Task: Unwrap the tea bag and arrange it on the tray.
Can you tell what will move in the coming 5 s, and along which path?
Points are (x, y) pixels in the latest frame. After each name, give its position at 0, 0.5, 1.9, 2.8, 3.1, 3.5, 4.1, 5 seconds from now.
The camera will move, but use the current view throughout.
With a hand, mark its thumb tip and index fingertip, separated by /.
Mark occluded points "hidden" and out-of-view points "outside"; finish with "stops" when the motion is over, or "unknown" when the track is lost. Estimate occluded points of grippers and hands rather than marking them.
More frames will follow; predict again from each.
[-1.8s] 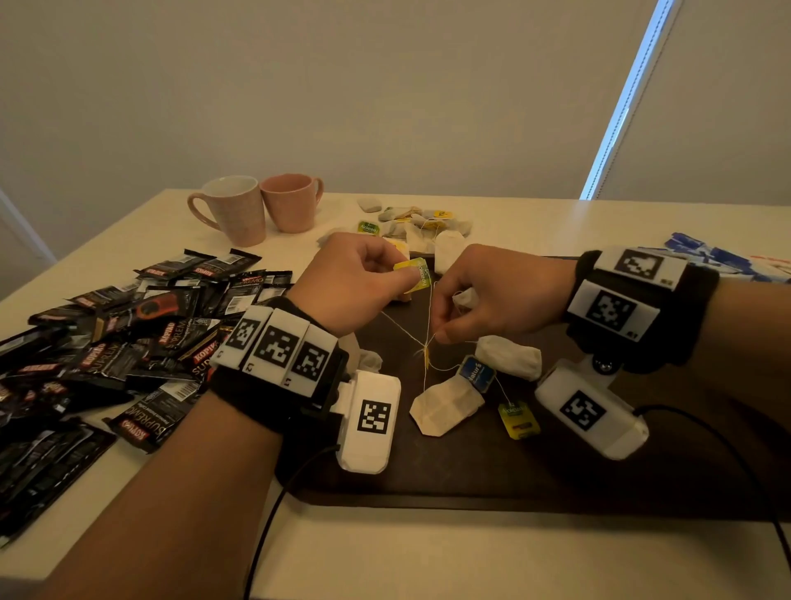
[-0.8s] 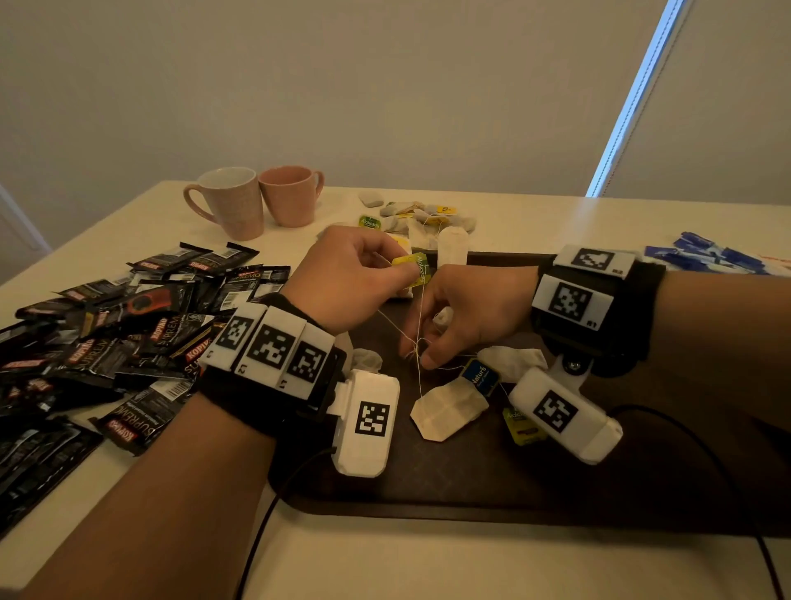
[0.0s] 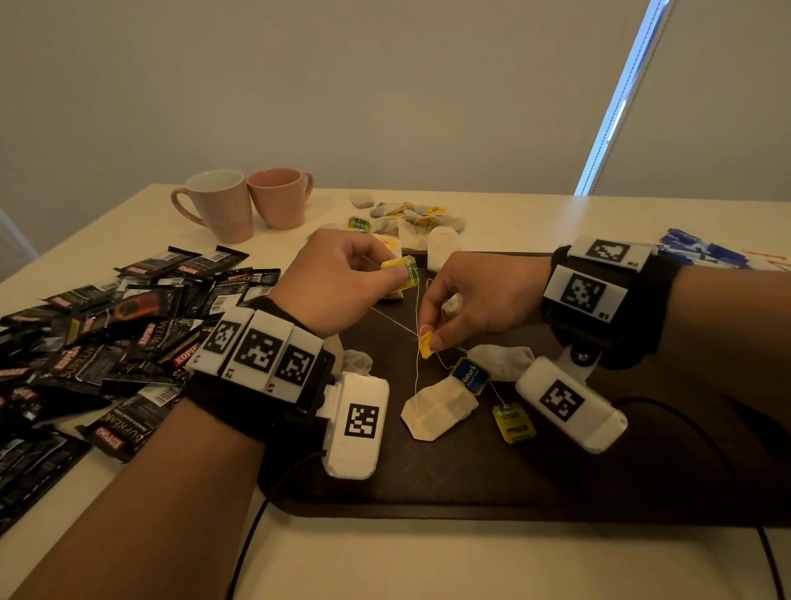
tea bag with green-yellow tag: (452, 304) (455, 300) (480, 290) (487, 272) (485, 265) (459, 273) (517, 302) (479, 267)
tea bag with yellow tag: (332, 351) (333, 352) (334, 355) (335, 354) (335, 352) (334, 349) (339, 367) (380, 351)
left hand: (410, 266)/(408, 269) (412, 264)/(409, 266) (416, 268)/(412, 271) (417, 269)/(413, 270) (415, 264)/(413, 266) (407, 257)/(404, 262) (442, 307)/(444, 318) (468, 244)/(467, 232)
right hand: (415, 349)/(414, 344) (427, 342)/(430, 330) (448, 331)/(441, 326) (446, 298)/(441, 294) (441, 288)/(438, 289) (417, 295)/(407, 296) (514, 310)/(474, 286) (487, 254)/(484, 248)

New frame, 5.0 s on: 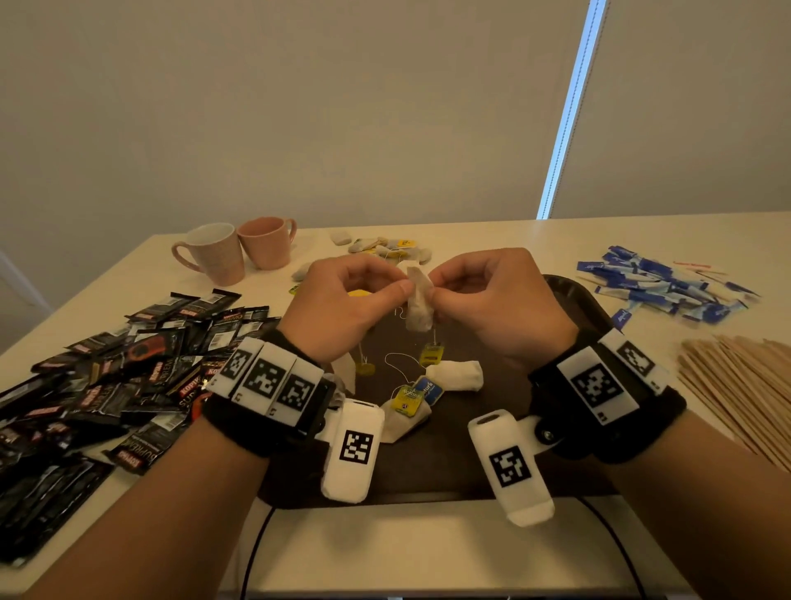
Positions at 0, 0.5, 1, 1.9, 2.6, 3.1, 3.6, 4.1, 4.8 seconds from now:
tea bag with green-yellow tag: (419, 301) (411, 296) (416, 270) (392, 341) (374, 329) (356, 324) (308, 331) (312, 324) (312, 324)
tea bag with yellow tag: (345, 372) (332, 363) (331, 338) (305, 395) (304, 390) (278, 396) (271, 400) (288, 385) (353, 326)
left hand: (409, 283)/(409, 273) (401, 275)/(405, 274) (402, 245)/(405, 247) (383, 313)/(393, 319) (367, 299)/(374, 300) (351, 306)/(359, 306) (300, 267)/(317, 315) (293, 253)/(323, 298) (355, 246)/(356, 239)
right hand: (423, 290)/(422, 285) (443, 319)/(442, 328) (421, 362)/(412, 370) (410, 304)/(401, 300) (397, 294)/(382, 286) (369, 299)/(371, 294) (322, 315)/(325, 305) (328, 283)/(335, 289) (356, 326)/(358, 326)

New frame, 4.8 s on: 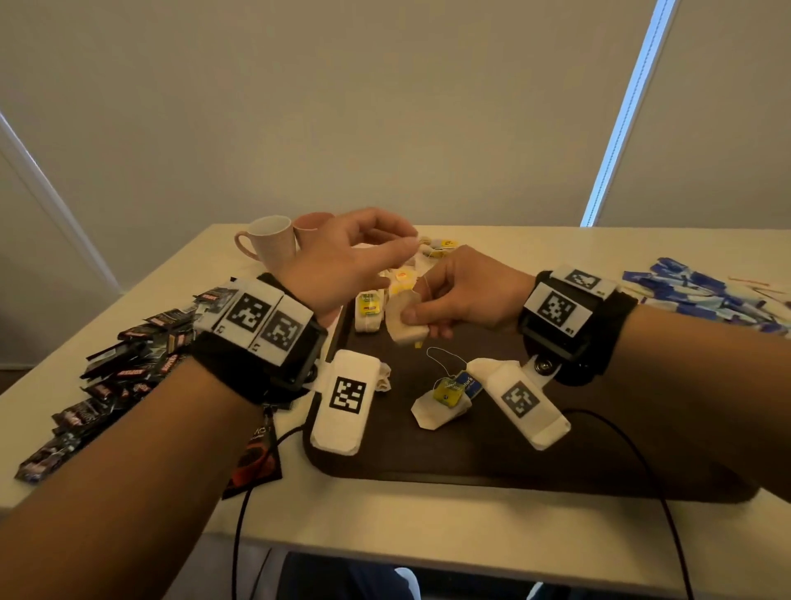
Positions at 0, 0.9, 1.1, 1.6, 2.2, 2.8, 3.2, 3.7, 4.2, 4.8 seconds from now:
tea bag with yellow tag: (405, 318) (418, 297) (421, 292) (414, 257) (430, 248) (431, 329) (424, 317) (411, 298) (399, 306) hidden
tea bag with blue tag: (482, 369) (482, 369) (482, 369) (482, 369) (482, 369) (482, 369) (482, 369) (482, 369) (482, 369) (501, 384)
left hand: (415, 244)/(415, 237) (416, 282)/(413, 275) (420, 272)/(418, 269) (404, 233)/(404, 233) (416, 222)/(420, 224) (424, 307)/(428, 308) (414, 290)/(420, 289) (385, 268)/(389, 263) (378, 282)/(383, 279) (436, 314)/(440, 315)
right hand: (407, 318)/(407, 319) (440, 276)/(426, 263) (433, 277)/(432, 281) (426, 318)/(414, 327) (432, 342)/(422, 337) (430, 274)/(420, 258) (439, 285)/(428, 284) (417, 287)/(418, 287) (402, 297)/(405, 294) (486, 386)/(487, 369)

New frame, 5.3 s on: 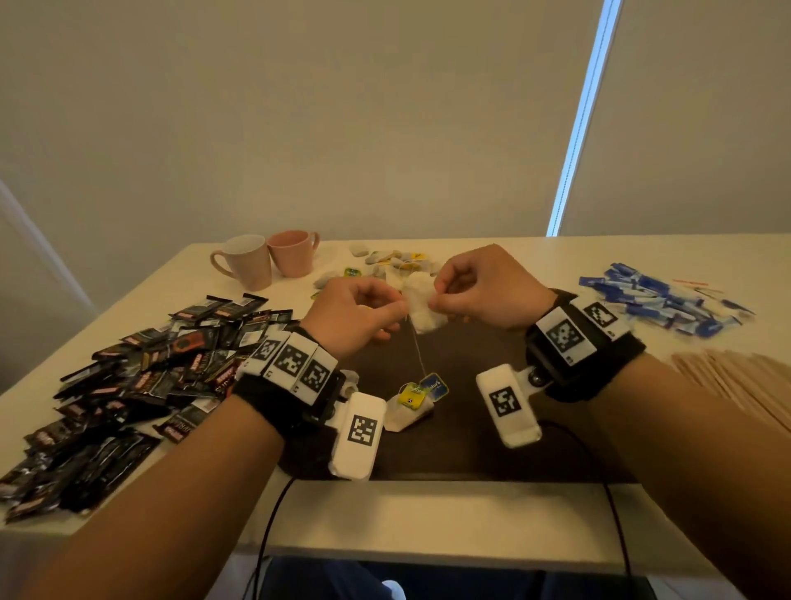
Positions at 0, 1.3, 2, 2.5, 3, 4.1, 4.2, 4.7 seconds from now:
tea bag with blue tag: (424, 302) (431, 292) (422, 263) (407, 257) (421, 277) (407, 306) (412, 295) (416, 292)
left hand: (407, 307)/(405, 302) (409, 287)/(416, 281) (404, 244)/(411, 244) (393, 237)/(397, 238) (405, 252)/(409, 254) (395, 297)/(399, 295) (386, 295)/(392, 291) (364, 298)/(371, 298)
right hand: (428, 303)/(436, 298) (443, 292)/(444, 289) (404, 335)/(395, 327) (419, 363)/(399, 354) (423, 332)/(423, 332) (423, 298)/(421, 296) (428, 286)/(426, 285) (423, 287)/(429, 284)

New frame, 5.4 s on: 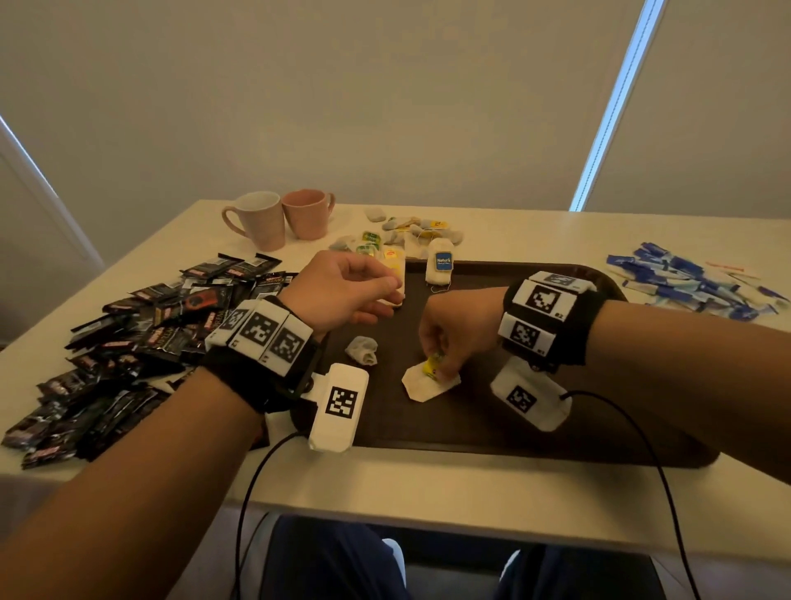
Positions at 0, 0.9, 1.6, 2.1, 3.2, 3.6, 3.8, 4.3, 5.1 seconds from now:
tea bag with green-yellow tag: (429, 381) (412, 251) (408, 235) (405, 228) (402, 217) (404, 213) (415, 218) (425, 293) (405, 287)
left hand: (395, 281)/(399, 281) (398, 238)/(402, 236) (396, 225)/(395, 228) (393, 219)/(393, 221) (384, 197)/(391, 203) (388, 192)/(395, 200) (398, 193)/(405, 202) (417, 271)/(421, 275) (391, 265)/(401, 268)
right hand: (435, 376)/(430, 362) (442, 323)/(439, 319) (459, 295)/(444, 298) (458, 291)/(452, 290) (443, 305)/(433, 307) (446, 317)/(438, 308) (447, 295)/(443, 293) (440, 230)/(432, 217) (409, 282)/(409, 277)

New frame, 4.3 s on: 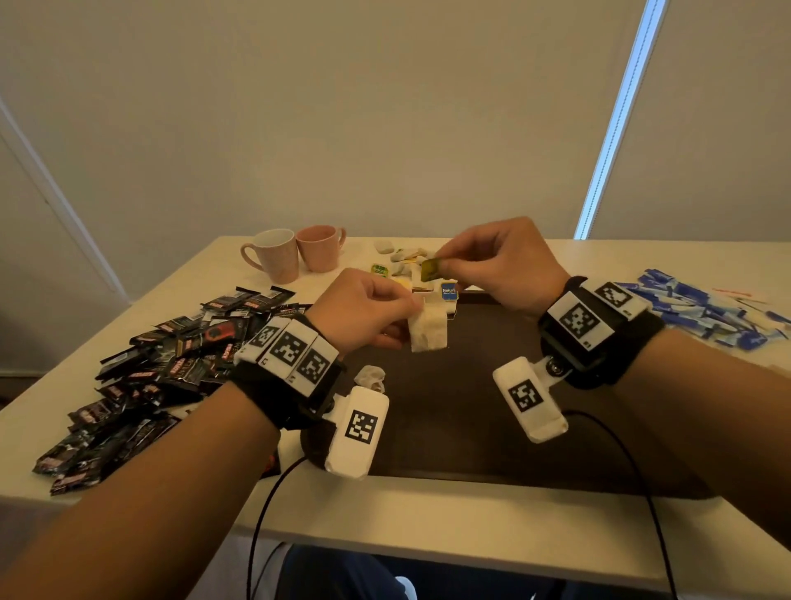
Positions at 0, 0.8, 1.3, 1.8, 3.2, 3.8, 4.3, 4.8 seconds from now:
tea bag with blue tag: (447, 294) hidden hidden hidden (445, 297) (444, 297) (426, 295) (424, 295)
tea bag with green-yellow tag: (428, 324) (409, 319) (362, 326) (362, 328) hidden (359, 325) stops
left hand: (420, 304)/(424, 307) (396, 298)/(405, 300) (350, 279)/(360, 280) (345, 284)/(353, 285) (411, 292)/(411, 284) (380, 269)/(385, 270) stops
right hand: (441, 265)/(433, 254) (413, 313)/(413, 309) (362, 319)/(364, 311) (358, 308)/(376, 310) (451, 302)/(461, 308) (436, 292)/(462, 279) (425, 293)/(441, 283) (425, 290)/(433, 277)

